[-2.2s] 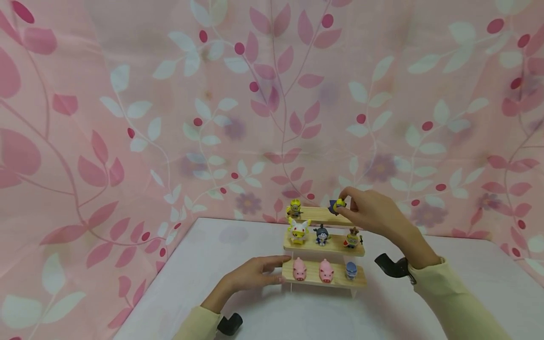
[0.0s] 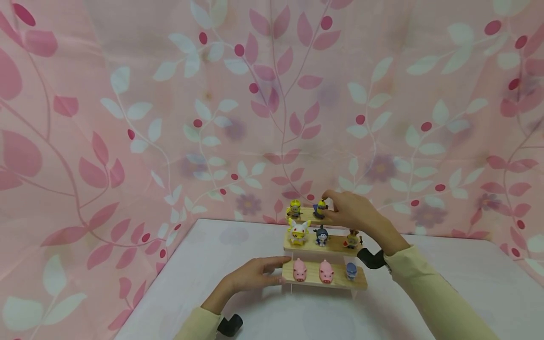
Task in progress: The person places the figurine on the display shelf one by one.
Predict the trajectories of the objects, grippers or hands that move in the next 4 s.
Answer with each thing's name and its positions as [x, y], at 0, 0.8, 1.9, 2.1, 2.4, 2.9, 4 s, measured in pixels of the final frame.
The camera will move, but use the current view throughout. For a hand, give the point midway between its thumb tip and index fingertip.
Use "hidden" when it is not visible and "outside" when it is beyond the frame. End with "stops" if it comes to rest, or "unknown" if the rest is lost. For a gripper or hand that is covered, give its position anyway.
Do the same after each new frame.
right hand: [321, 209] [344, 215] [380, 236] [386, 240] [393, 245] [404, 255] [415, 264]

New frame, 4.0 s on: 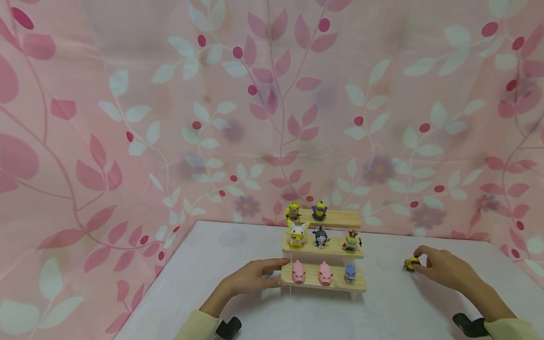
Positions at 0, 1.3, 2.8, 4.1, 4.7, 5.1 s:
yellow minion figurine with dark mask: [412, 263] [414, 262] [391, 234] [352, 210] [348, 212] [347, 213]
right hand: [414, 266] [417, 265] [393, 237] [356, 211] [351, 213] [349, 213]

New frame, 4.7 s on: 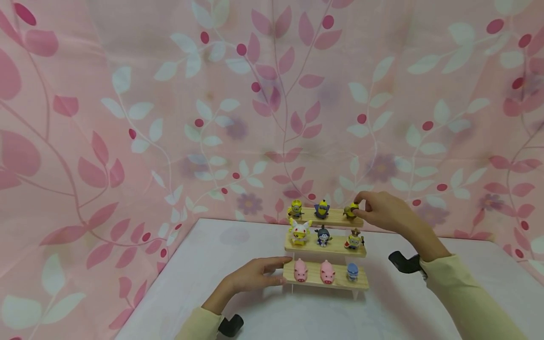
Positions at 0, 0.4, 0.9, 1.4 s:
right hand: [353, 212] [351, 212] [352, 210] [366, 219]

